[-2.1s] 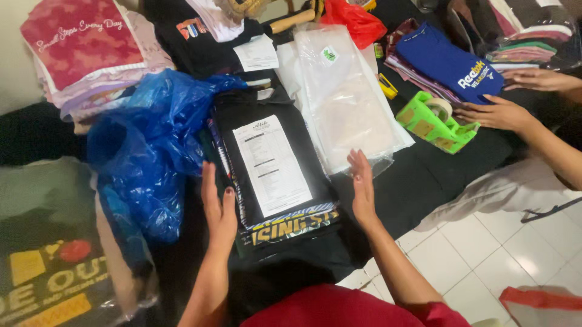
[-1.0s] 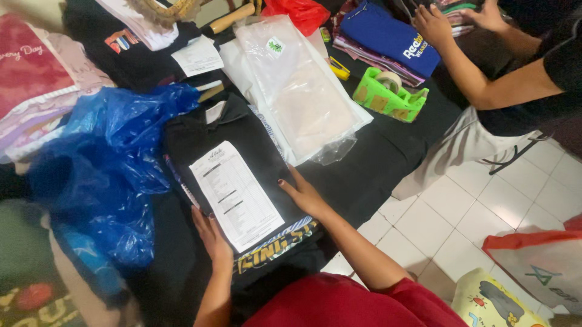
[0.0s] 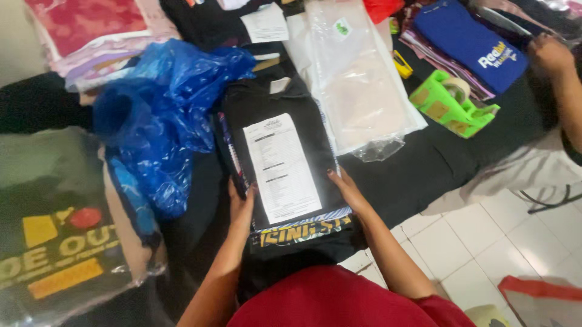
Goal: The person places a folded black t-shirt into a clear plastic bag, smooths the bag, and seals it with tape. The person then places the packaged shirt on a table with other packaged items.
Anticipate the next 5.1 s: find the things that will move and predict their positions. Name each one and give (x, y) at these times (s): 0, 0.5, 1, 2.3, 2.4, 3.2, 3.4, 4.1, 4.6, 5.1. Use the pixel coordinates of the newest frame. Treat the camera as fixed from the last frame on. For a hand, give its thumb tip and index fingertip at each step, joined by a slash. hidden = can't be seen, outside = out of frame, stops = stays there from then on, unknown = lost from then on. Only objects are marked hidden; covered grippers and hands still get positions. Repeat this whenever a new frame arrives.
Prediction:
stack of folded shirts with black shirt on top: (280, 163) (293, 185) (300, 181) (271, 171) (266, 167) (267, 168) (263, 167) (265, 161) (271, 180) (264, 185)
white printed receipt: (282, 168) (291, 197) (294, 198) (283, 174) (274, 167) (274, 167) (277, 163) (277, 159) (283, 194) (282, 196)
left hand: (254, 188)/(233, 174) (245, 221)/(229, 206) (245, 152)/(225, 135) (255, 155)/(230, 130) (261, 165)/(238, 136) (257, 169)/(239, 141) (275, 241)/(262, 198) (267, 234)/(266, 200) (274, 275)/(273, 244) (279, 217)/(269, 186)
right hand: (331, 171)/(331, 163) (349, 192)/(344, 187) (341, 149)/(333, 149) (299, 138)/(303, 108) (304, 134)/(310, 95) (290, 186)/(281, 143) (311, 229)/(290, 187) (314, 223)/(284, 190) (319, 248)/(288, 233) (291, 225)/(286, 184)

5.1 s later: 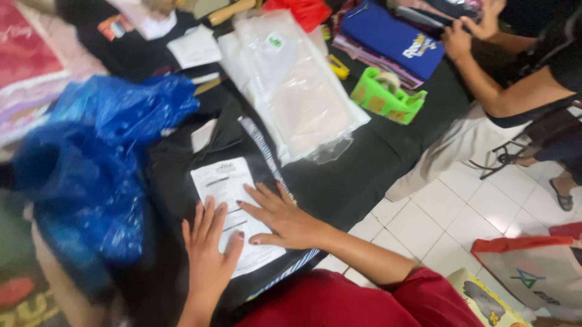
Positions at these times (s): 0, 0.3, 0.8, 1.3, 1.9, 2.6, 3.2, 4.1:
stack of folded shirts with black shirt on top: (218, 207) (231, 205) (231, 205) (231, 205) (231, 205) (233, 207) (239, 202) (234, 209)
left hand: (240, 235)/(225, 207) (236, 244)/(217, 213) (222, 249)/(200, 220) (198, 247)/(184, 222) (203, 252)/(188, 225) (222, 259)/(199, 239) (208, 249)/(179, 230) (207, 259)/(177, 236)
right hand: (253, 241)/(241, 201) (294, 216)/(290, 184) (315, 203)/(317, 174) (325, 194)/(328, 170) (311, 203)/(310, 179) (293, 210)/(291, 186) (286, 186)/(283, 172) (311, 176)/(294, 173)

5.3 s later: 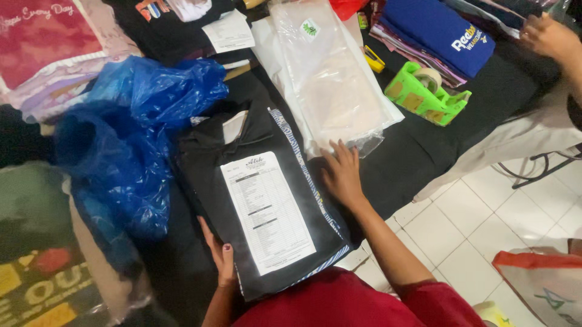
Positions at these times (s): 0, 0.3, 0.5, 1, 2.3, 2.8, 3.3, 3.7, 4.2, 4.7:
clear plastic bags with green sticker: (326, 78) (326, 78) (326, 77) (355, 154) (386, 38) (319, 108) (321, 113) (322, 115) (323, 118) (321, 121)
left hand: (228, 245)/(201, 217) (229, 243)/(203, 218) (232, 241)/(206, 217) (207, 222)/(161, 190) outside (312, 152)/(314, 151) (316, 154)/(317, 154) (314, 156)/(314, 157) (316, 174)/(314, 166) (330, 187)/(328, 166)
right hand: (324, 172)/(326, 151) (335, 149)/(335, 128) (343, 136)/(344, 132) (366, 165)/(360, 158) outside (355, 177)/(350, 169) (363, 185)/(361, 181) (364, 188)/(361, 182) (354, 190)/(350, 178) (354, 191)/(351, 185)

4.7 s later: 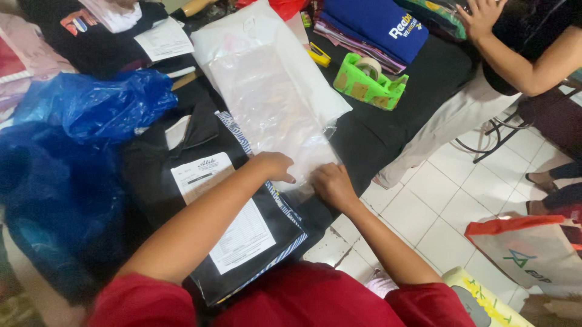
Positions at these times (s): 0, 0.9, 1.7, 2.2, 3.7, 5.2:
left hand: (293, 182)/(290, 163) (303, 191)/(302, 157) (297, 191)/(296, 157) (304, 186)/(301, 151) (302, 152)/(304, 150) (311, 180)/(313, 179)
right hand: (316, 183)/(312, 178) (317, 179)/(315, 176) (318, 176)/(317, 174) (317, 171)/(315, 167) (337, 162)/(341, 156) (304, 180)/(303, 170)

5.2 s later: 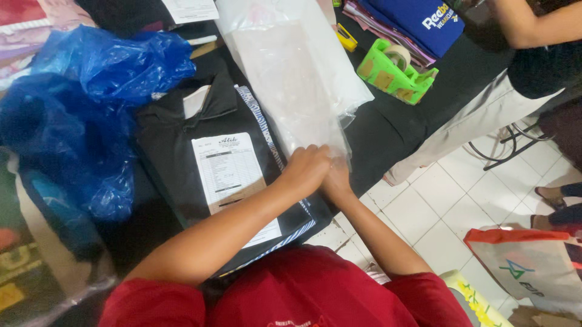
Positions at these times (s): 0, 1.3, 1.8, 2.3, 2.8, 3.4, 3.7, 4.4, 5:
clear plastic bags with green sticker: (289, 95) (290, 100) (292, 108) (286, 105) (284, 105) (282, 104) (282, 102) (272, 118) (269, 116)
left hand: (323, 166)/(325, 166) (327, 185)/(325, 158) (356, 238)/(349, 203) (341, 201)/(329, 176) (328, 157)/(318, 137) (294, 151)/(290, 130) (301, 135)/(297, 115) (321, 197)/(304, 176) (326, 195)/(311, 172)
right hand: (314, 167)/(314, 157) (335, 157)/(334, 152) (339, 159)/(336, 153) (338, 171)/(331, 165) (338, 146)/(334, 144) (342, 183)/(342, 183) (345, 175)/(342, 175) (340, 190)/(335, 170) (337, 185)/(331, 171)

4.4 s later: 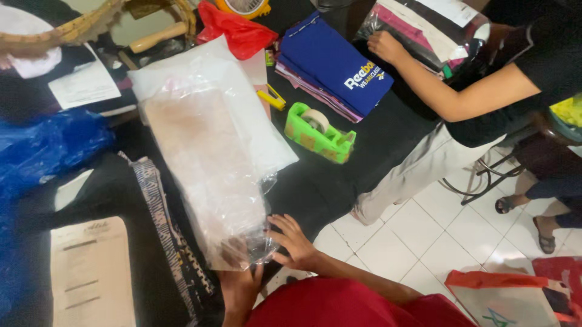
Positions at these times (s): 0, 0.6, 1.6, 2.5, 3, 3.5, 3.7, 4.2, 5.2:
clear plastic bags with green sticker: (207, 177) (205, 175) (209, 178) (209, 178) (209, 178) (221, 169) (214, 169) (213, 167) (212, 181)
left hand: (259, 260)/(238, 239) (262, 258)/(243, 235) (109, 266)/(48, 251) (141, 267)/(107, 247) (140, 266)/(104, 246) (255, 321)/(260, 296) (283, 272)/(276, 245) (226, 215)/(241, 194) (256, 215)/(262, 205)
right hand: (274, 255)/(267, 233) (274, 247)/(266, 232) (135, 279)/(122, 227) (139, 282)/(148, 236) (180, 285)/(183, 251) (285, 237)/(280, 228) (281, 225)/(276, 220) (270, 241)/(263, 237) (291, 228)/(281, 201)

